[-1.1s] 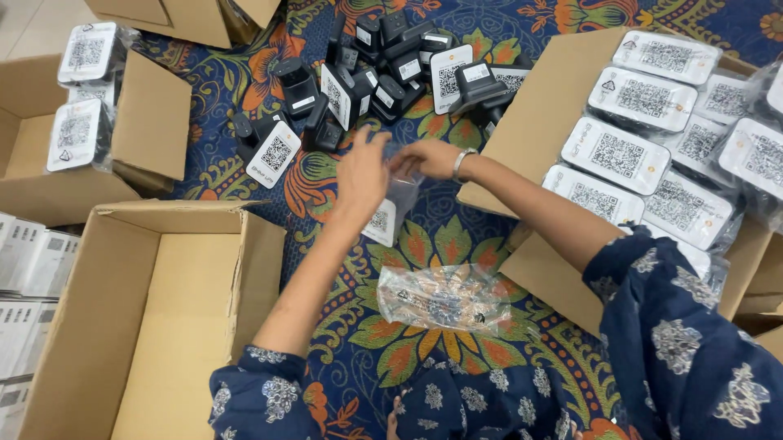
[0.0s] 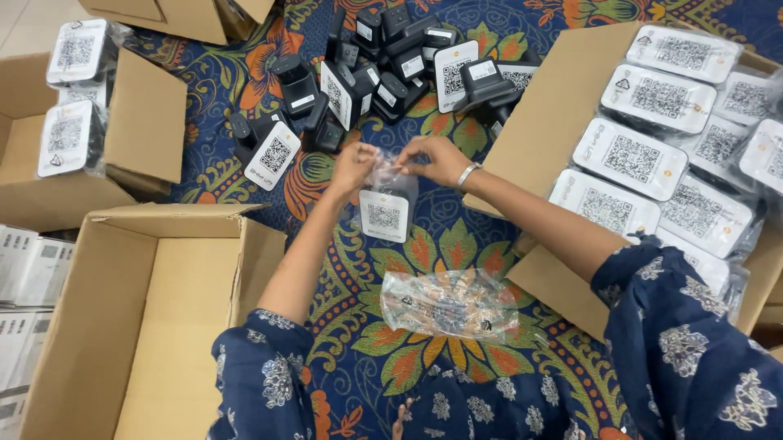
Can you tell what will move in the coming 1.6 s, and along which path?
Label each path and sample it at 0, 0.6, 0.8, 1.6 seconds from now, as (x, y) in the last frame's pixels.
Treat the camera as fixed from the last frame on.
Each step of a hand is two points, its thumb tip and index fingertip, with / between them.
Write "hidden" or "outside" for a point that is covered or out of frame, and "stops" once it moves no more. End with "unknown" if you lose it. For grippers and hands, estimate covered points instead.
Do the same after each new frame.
QR code device in clear plastic bag: (385, 210) (392, 224) (387, 228) (493, 100)
left hand: (377, 159)/(376, 152) (401, 219)/(393, 194) (391, 224)/(379, 201) (464, 80)/(470, 78)
right hand: (405, 174)/(399, 166) (394, 194)/(403, 189) (398, 179)/(409, 176) (488, 170)/(548, 72)

